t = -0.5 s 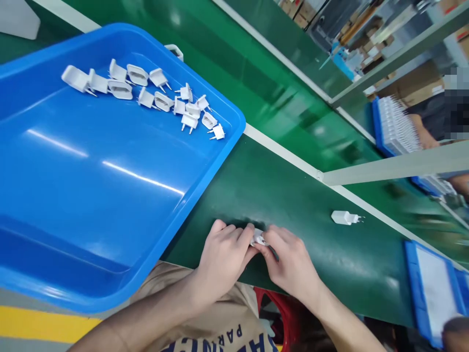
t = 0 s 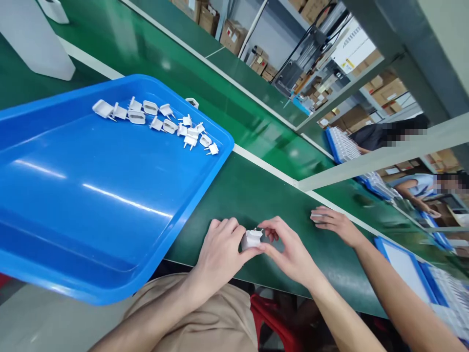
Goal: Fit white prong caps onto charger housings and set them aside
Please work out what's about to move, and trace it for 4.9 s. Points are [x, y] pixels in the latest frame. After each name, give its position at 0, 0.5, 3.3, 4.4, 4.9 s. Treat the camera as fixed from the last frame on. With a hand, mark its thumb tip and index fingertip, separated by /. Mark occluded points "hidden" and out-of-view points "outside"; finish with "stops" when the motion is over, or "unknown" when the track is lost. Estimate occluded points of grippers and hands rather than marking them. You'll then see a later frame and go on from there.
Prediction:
white charger housing: [248, 241] [243, 247] [337, 221] stops
white prong cap: [255, 236] [255, 243] hidden [359, 221] [359, 221]
white charger housing: [192, 102] [192, 102] [192, 102] [192, 102] [232, 227]
white prong cap: hidden hidden hidden [288, 224] [280, 215]
left hand: [259, 243]/[244, 241] [255, 248]/[246, 239] [184, 203]/[193, 198] unknown
right hand: [257, 240]/[257, 229] [256, 236]/[257, 234] [281, 151]/[284, 141] [287, 234]/[288, 221] [283, 218]/[277, 210]

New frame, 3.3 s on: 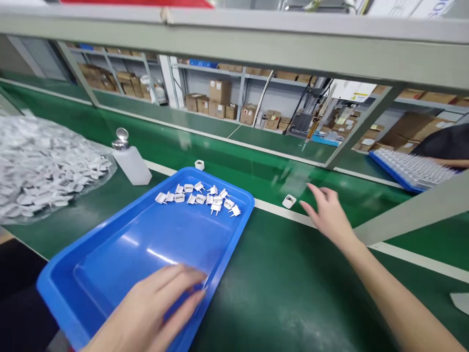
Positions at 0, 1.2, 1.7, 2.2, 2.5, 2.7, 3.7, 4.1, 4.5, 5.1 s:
white charger housing: [289, 201] [289, 201] [275, 307] [287, 318] [289, 320] [288, 318] [294, 327] [296, 331] [348, 290] [387, 300]
white prong cap: hidden [313, 311] [303, 295] [299, 307] [296, 316] [297, 314] [304, 333] [304, 333] [367, 293] [408, 303]
white charger housing: [199, 164] [199, 164] [199, 164] [199, 164] [199, 164] [199, 164] [199, 164] [199, 164] [199, 164] [302, 199]
right hand: [305, 201]/[308, 189] [341, 335]/[334, 309] [329, 301]/[317, 287] [317, 304]/[314, 292] [308, 315]/[291, 294] [311, 315]/[294, 293] [300, 314]/[295, 309] [307, 313]/[294, 312] [349, 287]/[353, 291] [290, 195]/[297, 193]

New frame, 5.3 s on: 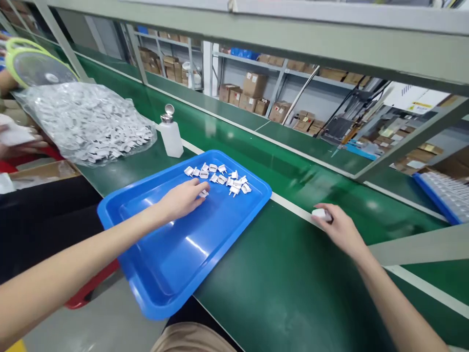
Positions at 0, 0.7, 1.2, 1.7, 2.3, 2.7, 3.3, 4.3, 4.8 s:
white charger housing: [406, 327] outside outside outside outside outside outside outside hidden
white prong cap: [431, 336] outside outside outside outside outside outside outside hidden
white charger housing: [320, 213] [312, 285] [293, 289] [294, 291] stops
white prong cap: [204, 193] [328, 289] [320, 287] [315, 276] [304, 291] [303, 296] stops
left hand: [203, 199]/[207, 196] [321, 306]/[315, 263] [290, 295]/[301, 278] [293, 296]/[298, 282] [295, 297]/[297, 282] [294, 299]/[296, 283] [299, 296]/[296, 283] [299, 301]/[296, 280] [296, 298]/[295, 285]
right hand: [309, 216]/[311, 212] [326, 296]/[328, 284] [319, 293]/[327, 287] [321, 276]/[312, 272] [307, 291]/[302, 282] [308, 296]/[304, 290] [311, 300]/[303, 292] [304, 299]/[299, 288] [301, 298]/[301, 295]

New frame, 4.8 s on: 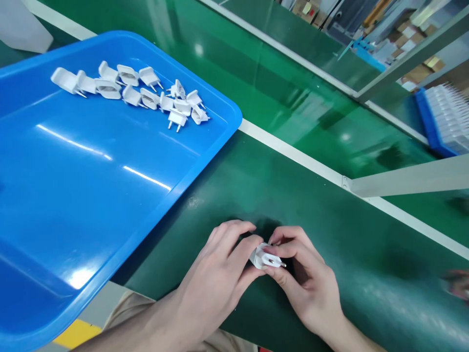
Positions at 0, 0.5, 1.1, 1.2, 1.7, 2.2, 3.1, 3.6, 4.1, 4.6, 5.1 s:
white charger housing: [257, 256] [256, 256] [265, 278] [264, 279] [261, 272] [254, 265] [255, 271] [258, 275] [266, 271] stops
white prong cap: [269, 258] [268, 259] [266, 251] [266, 251] [262, 247] [268, 271] [275, 281] [281, 279] [316, 260] [322, 274] hidden
left hand: [262, 260]/[263, 244] [262, 262]/[265, 246] [262, 271]/[264, 258] [262, 272]/[265, 260] [258, 272]/[259, 259] [263, 272]/[262, 261] [269, 283]/[270, 264] [271, 284]/[273, 271] [270, 279]/[276, 267] [269, 292]/[272, 265] [267, 284]/[269, 262]
right hand: [268, 259]/[268, 258] [267, 261]/[266, 256] [261, 282]/[264, 273] [262, 283]/[266, 277] [257, 283]/[264, 262] [269, 270]/[269, 273] [279, 283]/[275, 283] [283, 279]/[280, 279] [320, 261]/[316, 257] [296, 270]/[301, 266] [282, 280]/[277, 275]

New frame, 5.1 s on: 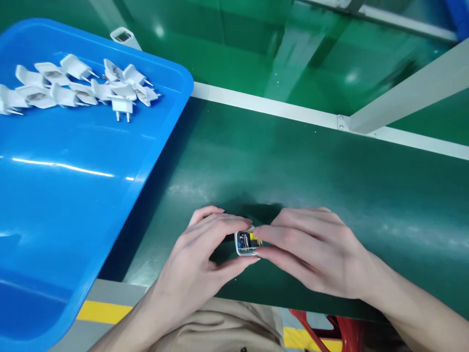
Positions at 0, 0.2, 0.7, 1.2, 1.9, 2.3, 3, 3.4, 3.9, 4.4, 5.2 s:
white charger housing: [248, 242] [247, 240] [247, 241] [247, 241] [248, 238] [247, 243] [251, 241] [250, 241] [244, 243] [238, 244] [245, 245]
white prong cap: hidden hidden hidden [290, 237] [280, 223] [276, 225] [277, 189] [279, 211] [249, 236] [248, 245] [252, 247]
left hand: [255, 252]/[251, 230] [253, 248]/[251, 229] [254, 251]/[253, 230] [256, 251]/[253, 227] [258, 248]/[252, 226] [255, 246]/[255, 234] [242, 242]/[258, 235] [241, 245]/[255, 251] [245, 248]/[242, 229] [252, 251]/[245, 229] [247, 249]/[250, 235]
right hand: [262, 245]/[257, 241] [271, 246]/[258, 252] [257, 254]/[255, 251] [258, 254]/[252, 233] [255, 238]/[256, 228] [251, 241]/[256, 224] [271, 199]/[275, 167] [293, 232]/[270, 202] [254, 238]/[236, 227] [259, 250]/[238, 241] [252, 256]/[246, 245]

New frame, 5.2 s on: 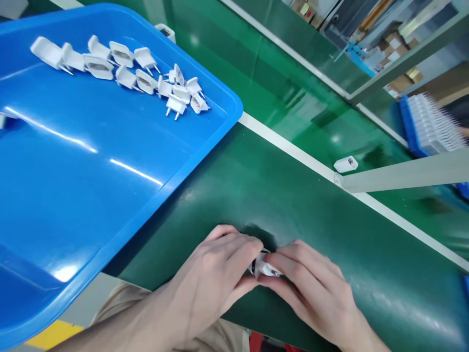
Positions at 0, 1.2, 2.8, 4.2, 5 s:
white charger housing: [256, 264] [285, 246] hidden hidden hidden
white prong cap: [267, 267] [300, 249] hidden hidden hidden
white charger housing: [346, 164] [346, 164] [346, 164] [275, 232] [263, 236]
white prong cap: hidden hidden [178, 263] [279, 237] [276, 237]
left hand: [255, 268]/[266, 256] [250, 267]/[261, 229] [182, 257]/[180, 237] [265, 236]/[270, 228] [267, 238]/[262, 232]
right hand: [265, 276]/[264, 264] [295, 247]/[296, 253] [293, 270]/[290, 236] [284, 238]/[279, 233] [277, 234]/[276, 249]

